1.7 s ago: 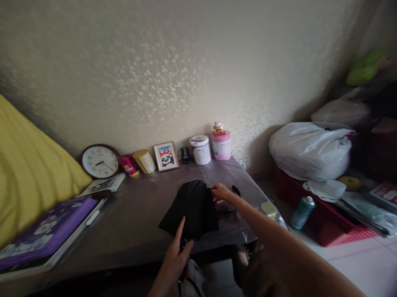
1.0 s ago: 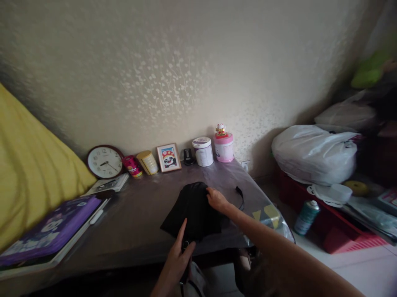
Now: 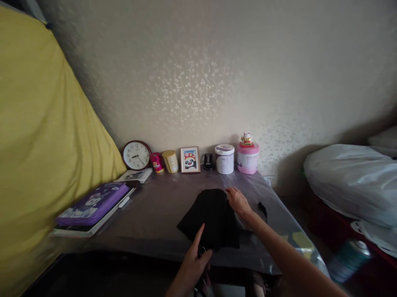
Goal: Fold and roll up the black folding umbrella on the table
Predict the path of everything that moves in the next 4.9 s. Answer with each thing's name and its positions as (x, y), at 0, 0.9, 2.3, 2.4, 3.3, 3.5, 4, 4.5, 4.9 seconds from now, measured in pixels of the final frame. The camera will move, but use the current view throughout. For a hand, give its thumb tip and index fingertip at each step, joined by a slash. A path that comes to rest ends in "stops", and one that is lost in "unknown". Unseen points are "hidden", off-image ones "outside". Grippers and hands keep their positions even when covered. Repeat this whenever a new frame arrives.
black folding umbrella: (210, 219) (213, 211) (215, 215) (218, 215) (220, 218) (221, 217) stops
left hand: (210, 249)/(202, 225) (222, 252)/(215, 223) (242, 266)/(248, 289) (248, 264)/(249, 285) (250, 269)/(236, 243) (248, 268)/(231, 243) (246, 258)/(249, 270) (245, 258)/(229, 241) (242, 257)/(244, 267)
right hand: (228, 196)/(222, 193) (223, 196)/(221, 194) (221, 186)/(222, 181) (221, 186)/(225, 180) (215, 194)/(226, 181) (218, 194)/(227, 180) (219, 190)/(225, 181) (216, 193)/(223, 185) (221, 189)/(221, 188)

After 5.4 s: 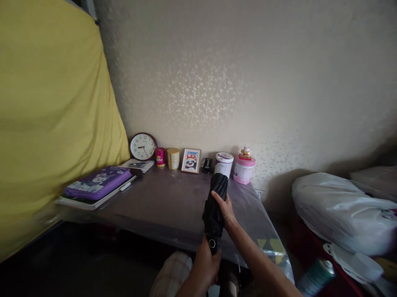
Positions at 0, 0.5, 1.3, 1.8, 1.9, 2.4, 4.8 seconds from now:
black folding umbrella: (215, 211) (216, 215) (223, 226) (213, 217) (209, 215) (193, 198) (190, 218)
left hand: (220, 247)/(215, 237) (223, 257)/(224, 261) (216, 254)/(203, 229) (216, 230)/(217, 219) (212, 226)/(216, 216) (191, 204)/(198, 200) (190, 218)/(191, 228)
right hand: (214, 192)/(217, 191) (218, 193)/(213, 198) (223, 208)/(226, 209) (212, 205)/(217, 203) (209, 202)/(213, 200) (194, 188)/(198, 190) (202, 222)/(203, 234)

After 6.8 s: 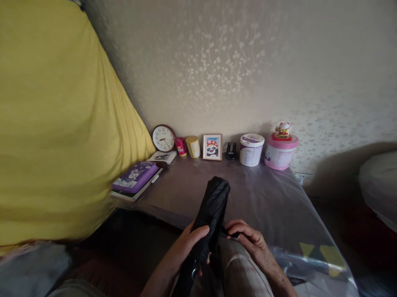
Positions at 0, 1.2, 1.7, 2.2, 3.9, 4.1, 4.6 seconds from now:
black folding umbrella: (208, 224) (210, 226) (210, 225) (211, 226) (226, 230) (220, 228) (217, 217)
right hand: (237, 235)/(229, 236) (224, 231)/(216, 233) (223, 229)/(219, 227) (220, 227)/(218, 229) (239, 197)/(225, 201) (235, 199)/(224, 202) (221, 213)/(222, 208)

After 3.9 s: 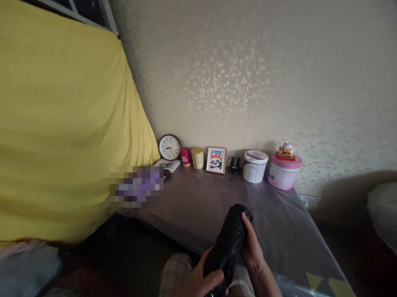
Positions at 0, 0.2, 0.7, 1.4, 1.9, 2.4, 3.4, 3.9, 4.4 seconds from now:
black folding umbrella: (227, 247) (221, 245) (218, 232) (221, 230) (220, 230) (220, 230) (217, 236) (218, 237) (215, 238)
left hand: (226, 272)/(225, 254) (224, 273)/(218, 247) (224, 251)/(212, 230) (225, 258)/(213, 231) (224, 255)/(212, 232) (223, 254)/(212, 232) (218, 249)/(209, 235) (213, 240)/(217, 247) (210, 265)/(194, 234)
right hand: (241, 214)/(227, 217) (237, 215)/(226, 217) (222, 229)/(223, 224) (218, 226)/(219, 225) (218, 226)/(220, 229) (218, 225)/(220, 230) (249, 236)/(252, 242) (248, 235)/(245, 232) (224, 240)/(215, 231)

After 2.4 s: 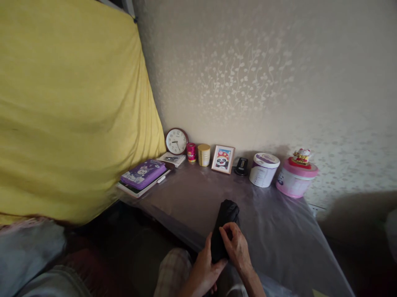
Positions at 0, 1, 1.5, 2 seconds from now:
black folding umbrella: (223, 233) (220, 238) (221, 240) (217, 240)
left hand: (225, 258)/(214, 233) (220, 252)/(211, 236) (216, 242)/(218, 250) (210, 268)/(196, 233)
right hand: (222, 228)/(223, 232) (254, 243)/(256, 250) (253, 242)/(250, 239) (227, 244)/(218, 233)

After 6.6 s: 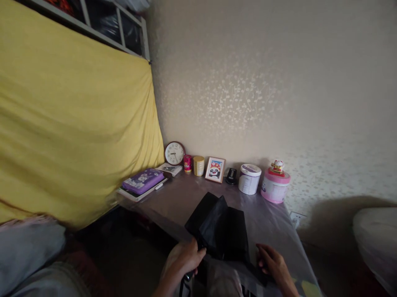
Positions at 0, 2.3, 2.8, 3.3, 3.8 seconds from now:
black folding umbrella: (215, 230) (222, 231) (221, 230) (220, 230) (223, 235)
left hand: (205, 246)/(201, 246) (200, 248)/(200, 233) (201, 247)/(201, 232) (201, 248)/(199, 235) (202, 254)/(196, 228)
right hand: (258, 246)/(255, 245) (224, 197)/(223, 196) (220, 194)/(220, 196) (215, 198)/(218, 201) (219, 201)/(221, 201)

